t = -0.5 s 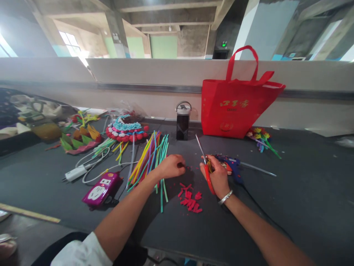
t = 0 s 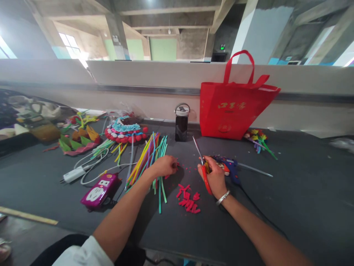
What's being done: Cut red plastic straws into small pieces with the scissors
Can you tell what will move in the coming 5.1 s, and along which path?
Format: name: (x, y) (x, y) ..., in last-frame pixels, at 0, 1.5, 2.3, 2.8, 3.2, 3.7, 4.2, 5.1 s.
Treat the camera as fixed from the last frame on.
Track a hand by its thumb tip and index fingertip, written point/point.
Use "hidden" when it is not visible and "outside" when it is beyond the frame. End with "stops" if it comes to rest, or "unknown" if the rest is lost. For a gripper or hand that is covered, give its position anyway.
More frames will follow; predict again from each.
red-handled scissors: (203, 164) (205, 163) (205, 164) (205, 164) (204, 164) (195, 173) stops
short red straw piece: hidden hidden hidden hidden (192, 162) (183, 156) stops
left hand: (173, 171)/(175, 171) (204, 188)/(201, 180) (188, 190)/(194, 191) (178, 186)/(180, 188) (191, 167)/(191, 167) (185, 158)/(183, 158) stops
right hand: (200, 165)/(200, 158) (202, 164)/(202, 157) (201, 164)/(202, 157) (201, 165)/(202, 157) (198, 166)/(201, 157) (192, 173)/(191, 163) stops

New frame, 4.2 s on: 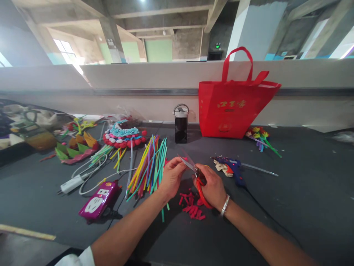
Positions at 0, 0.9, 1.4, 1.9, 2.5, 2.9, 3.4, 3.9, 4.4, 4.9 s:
red-handled scissors: (197, 175) (198, 175) (197, 174) (197, 175) (197, 175) (201, 173) (204, 178) (204, 175) (205, 171) (204, 171)
short red straw piece: (186, 159) (185, 160) (184, 159) (184, 160) (185, 160) (190, 165) (194, 171) (194, 175) (197, 173) (190, 164)
left hand: (188, 163)/(186, 163) (187, 163)/(185, 163) (187, 163)/(185, 163) (187, 163)/(185, 164) (188, 164)/(186, 164) (191, 168)/(190, 167) (192, 180)/(193, 178) (192, 180)/(194, 179) (195, 175)/(198, 174) (191, 167)/(191, 168)
right hand: (196, 177)/(193, 166) (198, 177)/(194, 168) (197, 177)/(194, 167) (198, 178)/(194, 168) (197, 178)/(193, 168) (200, 173)/(199, 164) (199, 177)/(198, 165) (198, 177)/(199, 167) (201, 172)/(201, 162) (201, 174)/(200, 163)

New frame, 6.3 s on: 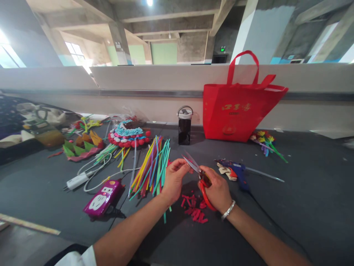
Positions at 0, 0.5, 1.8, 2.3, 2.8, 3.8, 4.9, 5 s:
red-handled scissors: (201, 176) (201, 176) (215, 171) (214, 171) (207, 175) (200, 178) stops
short red straw piece: (189, 162) (189, 162) (200, 172) (201, 176) (193, 164) (189, 161) stops
left hand: (190, 165)/(189, 165) (191, 165)/(190, 166) (200, 176)/(200, 177) (200, 175)/(201, 175) (193, 168)/(193, 168) (190, 165)/(189, 165) stops
right hand: (203, 180)/(198, 168) (203, 180)/(198, 168) (205, 173)/(207, 162) (206, 173)/(206, 164) (202, 176)/(204, 165) (201, 181)/(197, 169) stops

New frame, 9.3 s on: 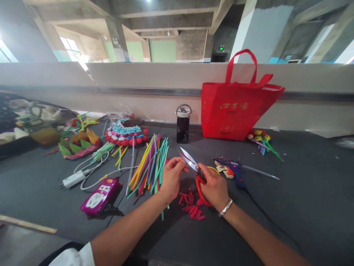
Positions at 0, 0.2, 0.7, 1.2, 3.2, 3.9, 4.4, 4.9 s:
red-handled scissors: (199, 173) (198, 173) (204, 169) (215, 165) (210, 167) (209, 169) (211, 168) (208, 171)
short red straw piece: (185, 159) (185, 159) (182, 157) (179, 162) hidden hidden hidden hidden
left hand: (187, 161)/(185, 163) (187, 163)/(185, 165) (184, 158)/(183, 159) (178, 163)/(179, 162) (196, 179)/(195, 178) (198, 177)/(197, 179) (197, 175)/(198, 176) (197, 178)/(196, 180)
right hand: (202, 177)/(197, 165) (202, 176)/(197, 164) (203, 170)/(203, 162) (209, 164)/(208, 160) (204, 171)/(201, 162) (202, 174)/(199, 165) (204, 171)/(202, 163) (204, 173)/(202, 163)

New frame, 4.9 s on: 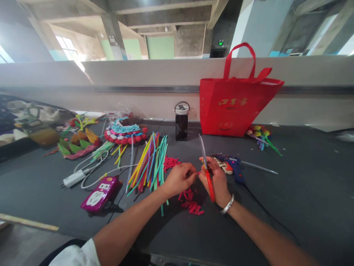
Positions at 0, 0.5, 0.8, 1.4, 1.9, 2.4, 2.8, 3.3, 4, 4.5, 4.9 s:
red-handled scissors: (206, 167) (206, 166) (206, 167) (214, 162) (207, 165) (196, 171) (197, 170) (197, 170) (197, 170) (197, 170) (203, 168)
short red straw piece: (198, 173) (196, 172) (196, 172) (200, 167) (196, 172) (185, 156) (184, 156) (185, 155) (184, 155) (183, 155) (184, 159)
left hand: (195, 174)/(195, 177) (194, 171)/(194, 174) (194, 172)/(193, 175) (190, 165)/(191, 167) (195, 173)/(196, 174) (186, 159)/(185, 158) stops
right hand: (203, 169)/(201, 160) (199, 169)/(199, 158) (200, 168)/(200, 159) (203, 165)/(204, 156) (198, 169)/(200, 160) (199, 175)/(195, 161) (201, 175)/(196, 161) (200, 175)/(195, 163) (199, 175)/(195, 165) (199, 175)/(194, 166) (199, 169)/(199, 161)

